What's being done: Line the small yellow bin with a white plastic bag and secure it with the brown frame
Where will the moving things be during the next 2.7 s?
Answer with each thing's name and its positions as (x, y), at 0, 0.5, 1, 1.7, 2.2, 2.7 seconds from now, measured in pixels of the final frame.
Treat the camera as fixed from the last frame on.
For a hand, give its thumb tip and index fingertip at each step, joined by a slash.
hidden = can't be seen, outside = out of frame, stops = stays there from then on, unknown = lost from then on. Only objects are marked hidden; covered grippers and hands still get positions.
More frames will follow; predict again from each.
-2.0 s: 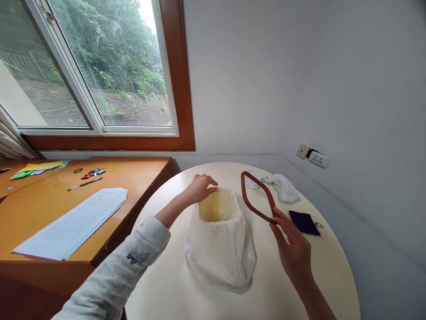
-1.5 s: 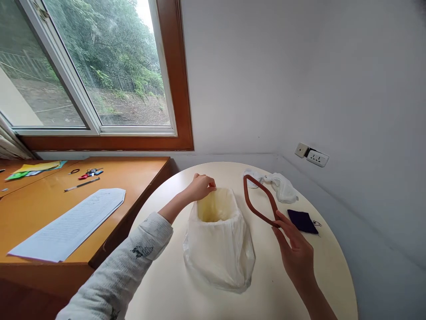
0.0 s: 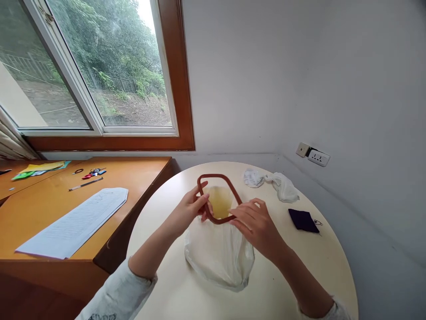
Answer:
brown square frame: (220, 198) (218, 201) (217, 202) (216, 202) (218, 206) (218, 208)
left hand: (211, 192)/(211, 182) (204, 195)/(205, 188) (204, 194)/(206, 186) (203, 194)/(207, 185) (205, 197)/(209, 191) (204, 198)/(209, 191)
right hand: (235, 221)/(229, 214) (239, 218)/(232, 216) (237, 220)/(231, 217) (230, 222)/(228, 221) (236, 199)/(233, 190) (236, 197)/(232, 188)

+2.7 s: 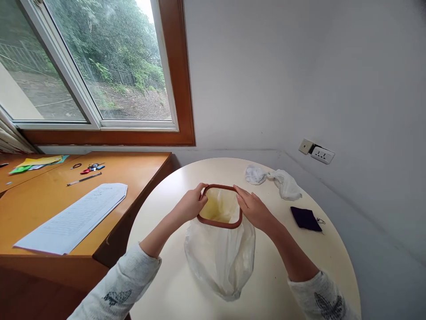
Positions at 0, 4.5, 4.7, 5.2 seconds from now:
small yellow bin: (220, 221) (280, 199) stops
brown square frame: (220, 206) (280, 182) stops
empty white plastic bag: (220, 252) (278, 214) stops
right hand: (238, 194)/(233, 185) (310, 201)/(319, 204) (323, 189)/(340, 191) (242, 253)/(242, 222)

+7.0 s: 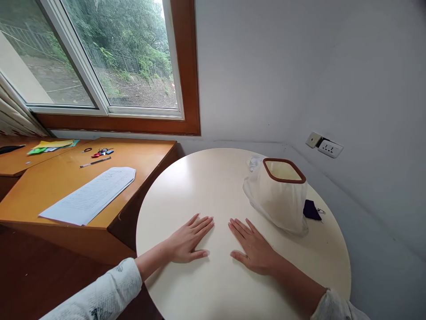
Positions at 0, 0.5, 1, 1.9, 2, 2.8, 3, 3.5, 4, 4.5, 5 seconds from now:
small yellow bin: (282, 188) (282, 188) (279, 182) (232, 196) (232, 194) (230, 201) (229, 199) (232, 196) (223, 191) (227, 191) (227, 191)
brown square frame: (284, 171) (284, 171) (281, 170) (236, 182) (236, 182) (235, 175) (236, 176) (274, 154) (284, 195) (278, 205) (279, 208)
empty white plastic bag: (278, 201) (278, 201) (270, 201) (231, 229) (231, 230) (234, 226) (235, 226) (239, 217) (227, 210) stops
left hand: (206, 255)/(217, 224) (207, 211)/(205, 215) (215, 196)/(213, 200) (235, 208)/(206, 175) (235, 207)/(206, 175) (235, 205)/(219, 178) (232, 203)/(220, 179) (232, 204)/(220, 181) (216, 197)/(206, 177) (214, 202)/(203, 176) (195, 193)/(189, 194)

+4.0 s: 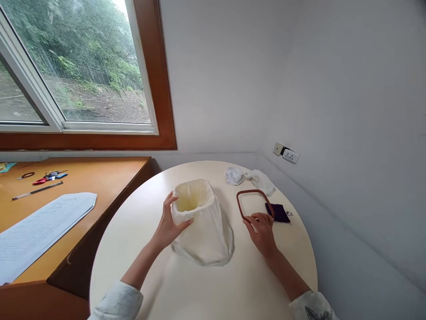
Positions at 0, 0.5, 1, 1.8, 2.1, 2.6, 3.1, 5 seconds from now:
small yellow bin: (194, 212) (197, 211) (197, 211) (197, 211) (197, 211) (197, 211) (197, 211) (215, 192)
brown square frame: (255, 206) (252, 216) (252, 219) stops
empty white plastic bag: (203, 229) (203, 229) (203, 229) (198, 207) (196, 207) (198, 204) (196, 214) hidden
left hand: (190, 218)/(179, 197) (187, 223)/(175, 197) (168, 215)/(163, 217) (162, 192)/(165, 190) (139, 196)/(145, 186) (112, 196)/(116, 189) (139, 212)/(135, 212) unknown
right hand: (247, 219)/(246, 219) (243, 226)/(243, 229) (238, 216)/(239, 222) (233, 185)/(233, 188) (248, 188)/(246, 187) (265, 185)/(265, 183) (252, 214)/(245, 193) (224, 193)/(226, 185)

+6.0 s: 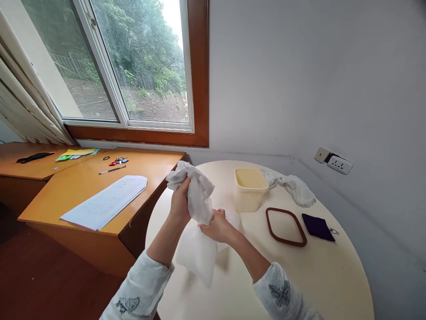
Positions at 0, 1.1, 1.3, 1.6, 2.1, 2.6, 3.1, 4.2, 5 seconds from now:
empty white plastic bag: (200, 218) (190, 219) (195, 218) (215, 213) (199, 220) (217, 232) (232, 225) (197, 196) (192, 197)
right hand: (201, 224)/(203, 224) (227, 216)/(219, 210) (237, 218)/(230, 215) (256, 224)/(248, 221) (248, 240)/(242, 236) (266, 258)/(264, 263) (274, 234)/(274, 237) (232, 241)/(225, 221) unknown

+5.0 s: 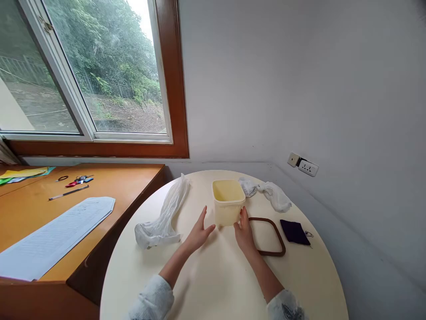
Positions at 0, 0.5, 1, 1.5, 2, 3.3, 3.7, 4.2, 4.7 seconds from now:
small yellow bin: (222, 206) (218, 207) (211, 212) stops
knotted white plastic bag with contents: (266, 191) (266, 191) (266, 191) (261, 190) (260, 188) (253, 228) (232, 261) (226, 276) (228, 279)
left hand: (213, 225)/(207, 205) (211, 230)/(207, 209) (205, 232)/(198, 217) (199, 231)/(191, 220) (204, 229)/(191, 216) (204, 232)/(205, 231) (225, 249)/(225, 242) (219, 253)/(219, 260) (225, 260)/(222, 270)

